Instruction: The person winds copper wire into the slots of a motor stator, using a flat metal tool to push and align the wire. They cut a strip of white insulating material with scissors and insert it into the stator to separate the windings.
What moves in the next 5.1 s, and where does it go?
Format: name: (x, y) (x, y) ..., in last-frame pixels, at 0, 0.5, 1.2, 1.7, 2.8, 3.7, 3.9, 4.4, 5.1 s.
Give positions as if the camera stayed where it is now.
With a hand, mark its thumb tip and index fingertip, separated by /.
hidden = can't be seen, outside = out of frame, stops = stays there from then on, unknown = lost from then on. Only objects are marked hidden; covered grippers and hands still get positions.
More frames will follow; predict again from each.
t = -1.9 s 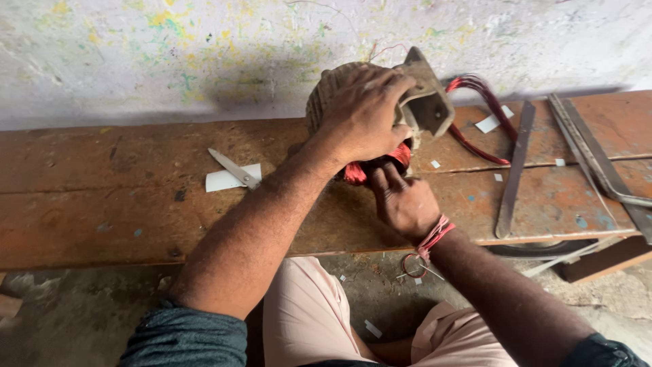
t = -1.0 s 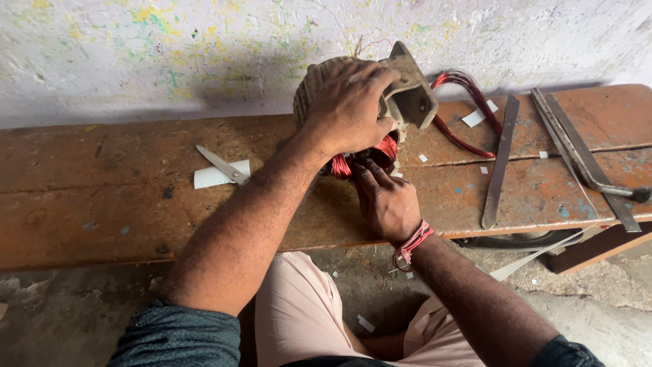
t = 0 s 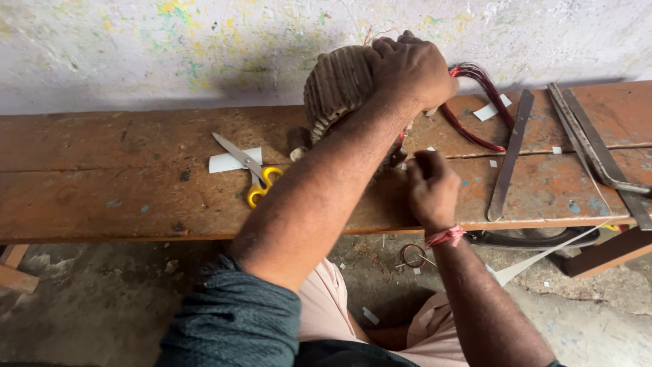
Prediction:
finned motor stator with copper windings: (362, 100) (365, 106) (358, 118) (370, 121) (344, 104) (360, 113) stops
long dark flat metal tool: (510, 156) (510, 156) (510, 156) (510, 156) (510, 156) (510, 156) (510, 156) (511, 153) (599, 193)
left hand: (448, 84)/(412, 45) (430, 118)/(439, 73) (428, 108)/(419, 94) (360, 122)/(366, 104) (310, 47)/(307, 47) (269, 61)/(270, 63) (277, 191)/(277, 187) (372, 195)/(346, 141) (364, 177)/(353, 135)
right hand: (412, 160)/(417, 152) (409, 175)/(403, 162) (395, 146)/(397, 129) (416, 177)/(414, 171) (349, 190)/(353, 188) (383, 198)/(384, 191) (498, 210)/(492, 218) (495, 173)/(522, 162) (549, 166)/(557, 170)

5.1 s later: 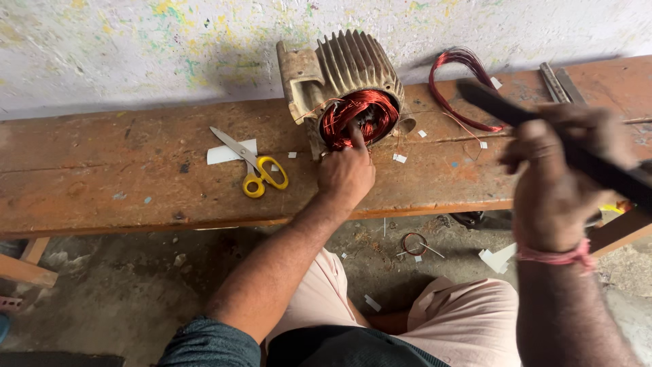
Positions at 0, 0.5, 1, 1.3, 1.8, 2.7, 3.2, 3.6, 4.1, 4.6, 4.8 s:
long dark flat metal tool: (570, 149) (507, 184) (435, 166) (421, 160) (414, 145) (472, 179) (416, 174) (426, 149) (447, 158) (471, 175) (478, 179)
left hand: (362, 161)/(350, 120) (370, 166)/(361, 127) (374, 165)/(367, 167) (378, 160)/(370, 153) (368, 158)/(346, 123) (372, 163)/(349, 123) (375, 162)/(353, 126) (375, 161)/(357, 139) (372, 161)/(346, 124) (375, 163)/(347, 122) (370, 161)/(351, 126)
right hand: (525, 128)/(533, 131) (409, 138)/(410, 130) (379, 124)/(378, 112) (376, 120)/(373, 106) (375, 115)/(370, 110) (418, 146)/(411, 145) (380, 125)/(379, 117) (382, 112)/(378, 106) (397, 126)/(388, 123) (416, 146)/(406, 143) (424, 140)/(413, 136)

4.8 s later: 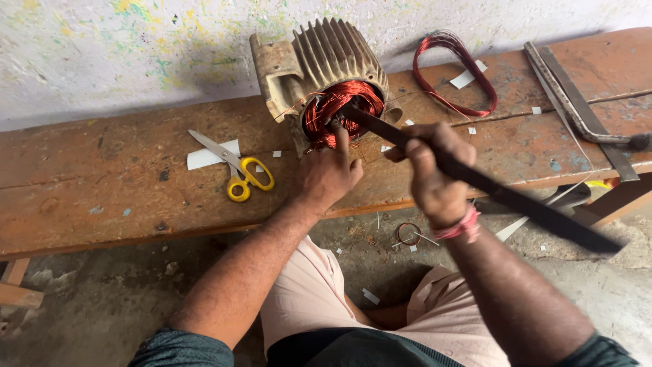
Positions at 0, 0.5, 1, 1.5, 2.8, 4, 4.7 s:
long dark flat metal tool: (474, 178) (395, 158) (411, 188) (455, 203) (422, 152) hidden (522, 130)
left hand: (359, 160)/(338, 124) (368, 161)/(348, 135) (356, 155)/(330, 114) (353, 159)/(333, 122) stops
right hand: (415, 139)/(403, 136) (355, 115)/(352, 108) (379, 148)/(374, 142) (400, 155)/(394, 154) (363, 109)/(357, 106) (579, 44)/(569, 52) (403, 177)/(390, 148)

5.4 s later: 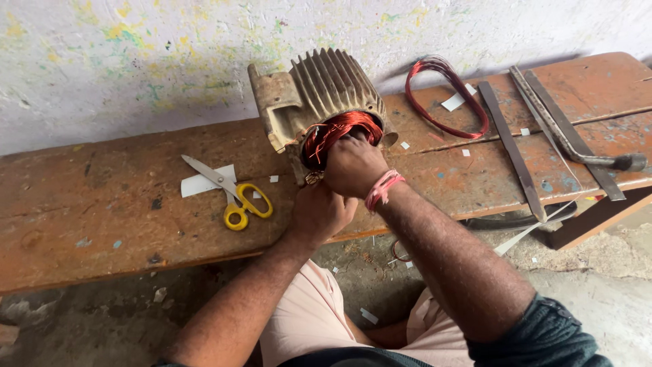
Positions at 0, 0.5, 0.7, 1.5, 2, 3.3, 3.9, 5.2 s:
left hand: (353, 194)/(342, 196) (351, 194)/(339, 194) (342, 189)/(335, 179) (329, 80)/(321, 57) (330, 95)/(319, 72) stops
right hand: (336, 167)/(341, 168) (334, 165)/(341, 170) (336, 175)/(339, 169) (322, 189)/(328, 151) (331, 189)/(328, 153) (328, 191)/(329, 158) (340, 183)/(332, 162) (304, 201)/(329, 153)

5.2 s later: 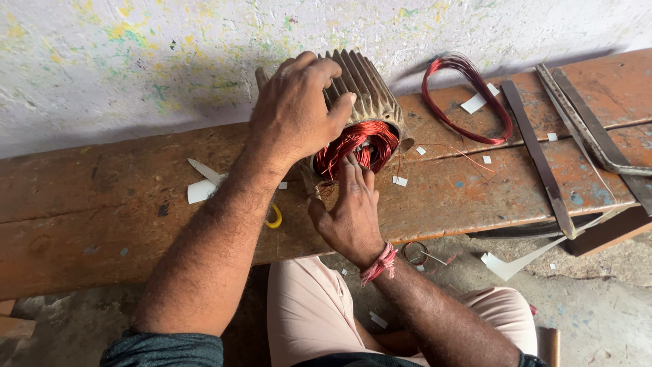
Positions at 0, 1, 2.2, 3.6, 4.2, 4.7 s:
right hand: (317, 207)/(344, 157) (358, 189)/(350, 170) (318, 198)/(358, 145) (369, 184)/(348, 158) (357, 190)/(354, 148) (334, 195)/(345, 158)

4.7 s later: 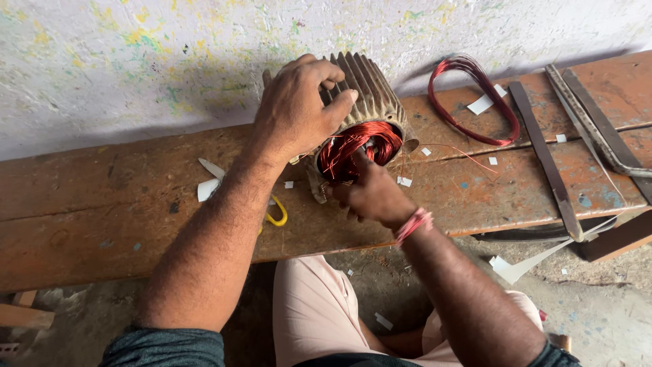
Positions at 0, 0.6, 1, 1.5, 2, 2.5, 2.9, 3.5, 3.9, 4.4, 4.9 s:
finned motor stator with copper windings: (341, 119) (337, 120) (341, 121) (339, 120) (339, 120) (348, 137) (340, 145) (338, 125) (355, 114) stops
left hand: (349, 98)/(336, 85) (348, 101)/(336, 84) (350, 102)/(339, 82) (338, 93)/(334, 79) (269, 139)/(281, 78) (334, 173)/(290, 133) (339, 165)/(305, 157) (444, 183)/(379, 139) (486, 140)/(422, 103) (374, 203)/(336, 170) (377, 181)/(363, 178)
right hand: (335, 193)/(347, 158) (337, 213)/(351, 157) (341, 213)/(351, 158) (351, 211)/(352, 154) (354, 220)/(358, 206) (374, 205)/(384, 192) (359, 205)/(402, 169) (377, 148)/(392, 115) (388, 123)/(399, 113) (540, 160)/(563, 149) (539, 163)/(553, 166)

